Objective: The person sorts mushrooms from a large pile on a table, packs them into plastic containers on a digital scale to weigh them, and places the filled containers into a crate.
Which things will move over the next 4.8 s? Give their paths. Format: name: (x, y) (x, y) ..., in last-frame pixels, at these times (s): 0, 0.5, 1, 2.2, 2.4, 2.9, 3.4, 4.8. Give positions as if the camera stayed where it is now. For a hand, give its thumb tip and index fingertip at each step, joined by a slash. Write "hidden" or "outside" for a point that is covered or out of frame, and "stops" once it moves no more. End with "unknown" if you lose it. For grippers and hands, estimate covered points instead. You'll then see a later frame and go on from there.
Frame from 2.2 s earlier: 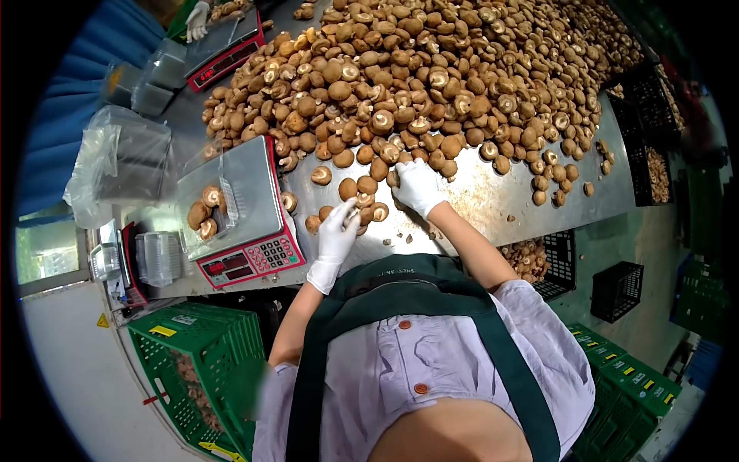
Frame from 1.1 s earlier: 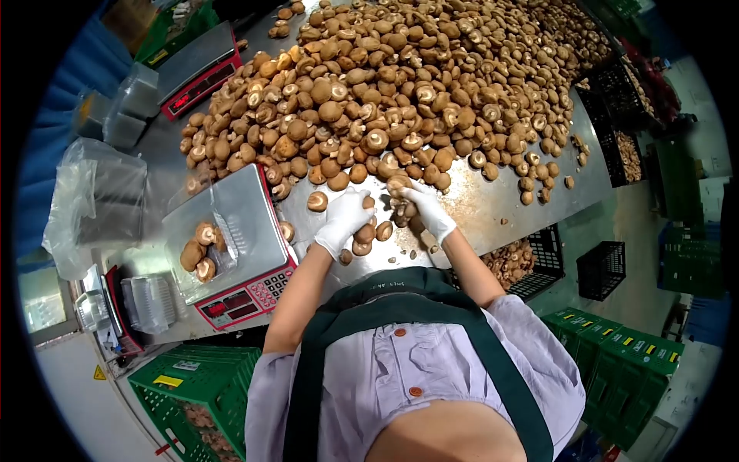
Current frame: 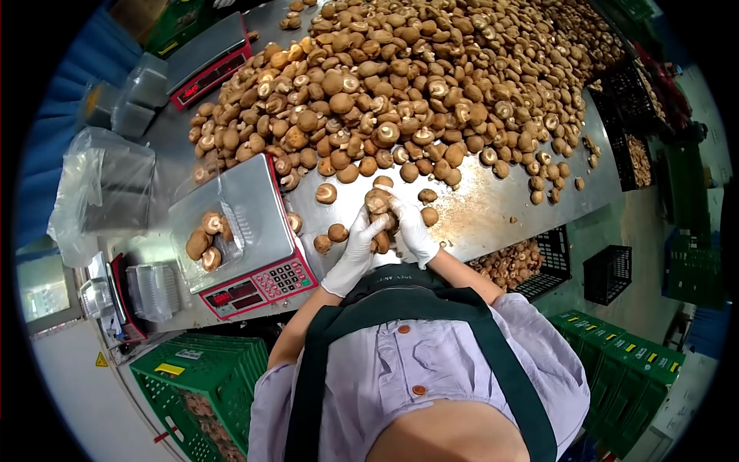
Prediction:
handful of brown mushrooms: (379, 224) (380, 224) (377, 234) (220, 230) stops
left hand: (384, 216)/(381, 198) (378, 209)/(384, 206) (382, 222)/(391, 224) (173, 255)/(156, 238) (167, 250)/(155, 239) (213, 248)/(190, 243) (326, 209)/(316, 191) (261, 244)/(249, 236)
right hand: (391, 199)/(379, 188) (392, 198)/(383, 184) (389, 209)/(387, 204) (398, 213)/(398, 210) (371, 224)/(368, 212) (366, 215)/(366, 204) (367, 188)/(370, 182) (320, 120)/(308, 121)

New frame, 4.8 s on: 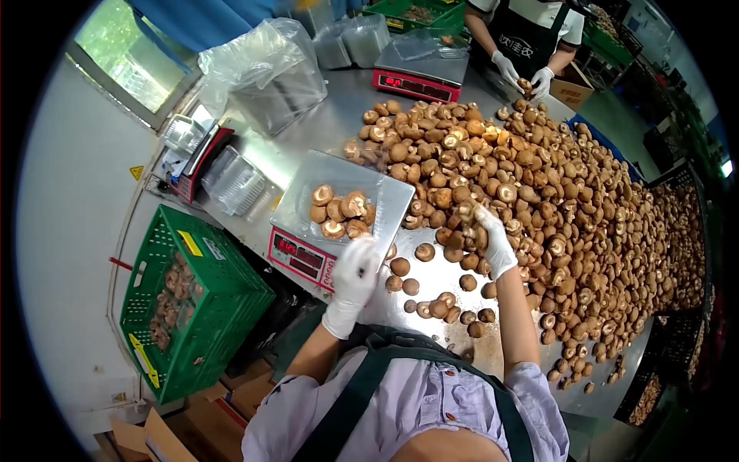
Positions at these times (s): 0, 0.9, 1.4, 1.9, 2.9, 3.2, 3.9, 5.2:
brown shiitake mushroom: (468, 213) (330, 207) (365, 198) (365, 198) (365, 198) (365, 198) hidden hidden
brown shiitake mushroom: hidden hidden hidden hidden (499, 251) (474, 238) (347, 194) hidden
left hand: (373, 254)/(371, 241) (293, 219)/(291, 203) (282, 201)/(284, 189) (289, 153)/(294, 146) (345, 229)/(356, 196) (322, 197)/(326, 181) (301, 168)/(305, 159) (299, 231)/(300, 224)
right hand: (477, 209)/(467, 201) (315, 216)/(318, 197) (384, 178)/(383, 171) (440, 224)/(444, 215) (494, 259)/(509, 248) (478, 245)/(481, 233) (354, 226)/(354, 211) (372, 248)/(376, 241)

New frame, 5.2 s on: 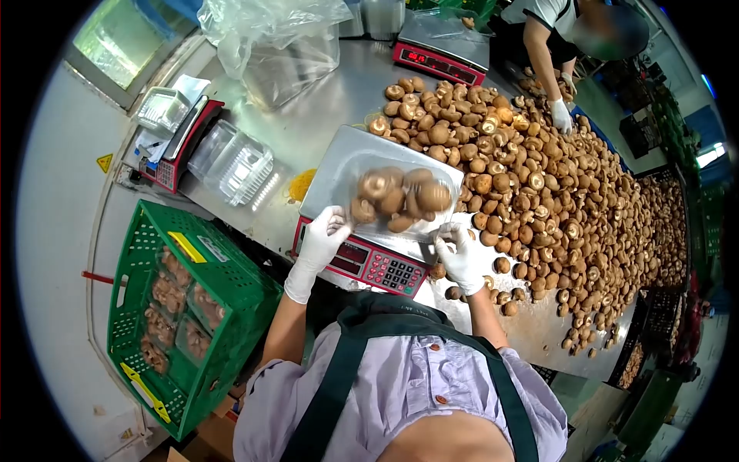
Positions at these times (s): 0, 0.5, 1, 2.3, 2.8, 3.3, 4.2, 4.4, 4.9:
clear plastic clamshell container: (400, 198) (383, 255) (223, 265) hidden (188, 354) (188, 354) hidden hidden hidden
clear plastic clamshell container: (232, 163) (232, 163) (232, 163) (232, 163) (228, 160) (221, 144) (411, 207) stops
left hand: (346, 223)/(345, 214) (338, 228)/(335, 204) (193, 275)/(198, 258) (164, 190)/(164, 187) (244, 182)/(243, 183) (197, 134)/(198, 131) (445, 263)/(462, 246) (513, 287)/(526, 274) (536, 308)/(556, 293)
right hand: (436, 239)/(439, 232) (440, 240)/(433, 230) (375, 276)/(372, 270) (378, 271)/(377, 265) (410, 270)/(408, 265) (411, 265)/(411, 261) (497, 314)/(493, 311) (528, 318)/(527, 313) (567, 300)/(579, 294)

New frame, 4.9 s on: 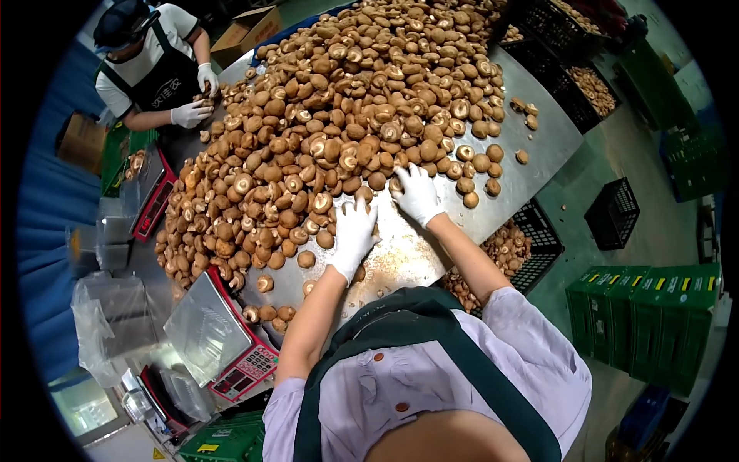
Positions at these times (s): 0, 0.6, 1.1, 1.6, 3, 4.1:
handful of brown mushrooms: hidden hidden hidden (342, 230) (352, 276) (195, 357)
left hand: (377, 239)/(373, 206) (336, 217)/(331, 208) (338, 269)/(335, 234) (346, 239)/(342, 216) (331, 258)/(356, 237) (194, 353)/(183, 345)
right hand: (396, 190)/(399, 168) (373, 165)/(376, 136) (374, 250)/(364, 237) (382, 214)/(383, 205) (369, 206)/(367, 186) (346, 245)/(346, 224)

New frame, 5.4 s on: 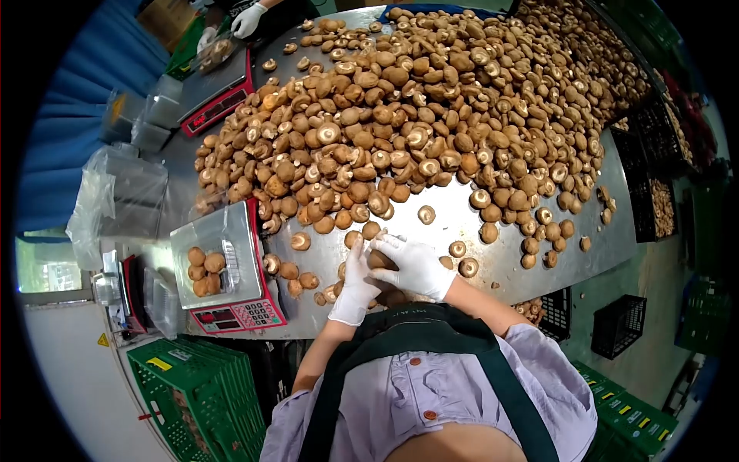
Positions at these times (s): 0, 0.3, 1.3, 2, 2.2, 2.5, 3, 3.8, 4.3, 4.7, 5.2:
handful of brown mushrooms: (379, 263) (362, 276) (200, 267) (221, 265) stops
brown shiitake mushroom: hidden hidden hidden hidden hidden hidden hidden (271, 194) (524, 277) hidden hidden
left hand: (359, 237)/(384, 230) (350, 260)/(367, 248) (216, 280)/(189, 257) (161, 274)/(155, 264) (182, 278)/(170, 258) (204, 280)/(186, 260) (206, 288)/(187, 270) (196, 286)/(182, 270) (207, 279)/(194, 281) (198, 281)/(182, 262) (189, 283)/(177, 270)
right hand: (377, 270)/(379, 246) (378, 217)/(372, 192) (338, 255)/(337, 243) (275, 251)/(276, 240) (272, 250)/(274, 239) (276, 239)/(281, 230) (285, 198)/(279, 178) (276, 202)/(278, 186) (526, 280)/(534, 281) (468, 242)/(474, 236) (353, 195)/(362, 178)

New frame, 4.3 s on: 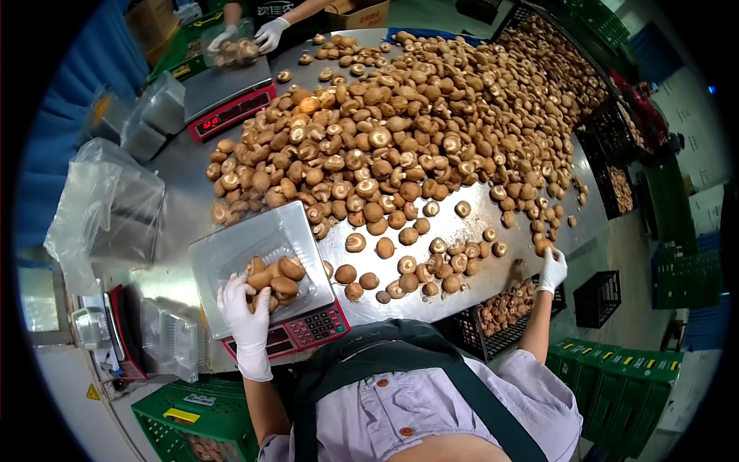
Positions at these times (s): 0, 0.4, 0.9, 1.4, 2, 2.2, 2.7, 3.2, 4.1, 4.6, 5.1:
brown shiitake mushroom: hidden hidden (415, 184) (303, 228) (277, 271) (261, 253) (409, 192) hidden hidden hidden hidden
brown shiitake mushroom: hidden hidden hidden hidden hidden hidden hidden hidden (402, 169) (415, 179) (515, 247)
left hand: (267, 291)/(251, 294) (256, 293)/(237, 270) (242, 299)/(226, 283) (235, 299)/(220, 287) (237, 299)/(220, 285) (235, 295)/(220, 279) (200, 309)/(188, 298) (196, 302)/(189, 291) (220, 291)/(212, 279) (224, 290)/(215, 276) (225, 283)/(217, 270)
right hand: (547, 248)/(550, 249) (503, 225)/(505, 219) (410, 193)/(416, 177) (308, 232)/(304, 219) (255, 254)/(256, 237) (259, 262)/(261, 244) (414, 188)/(402, 184) (553, 265)/(544, 259) (407, 173)/(404, 156) (423, 177)/(422, 173) (526, 232)/(517, 236)

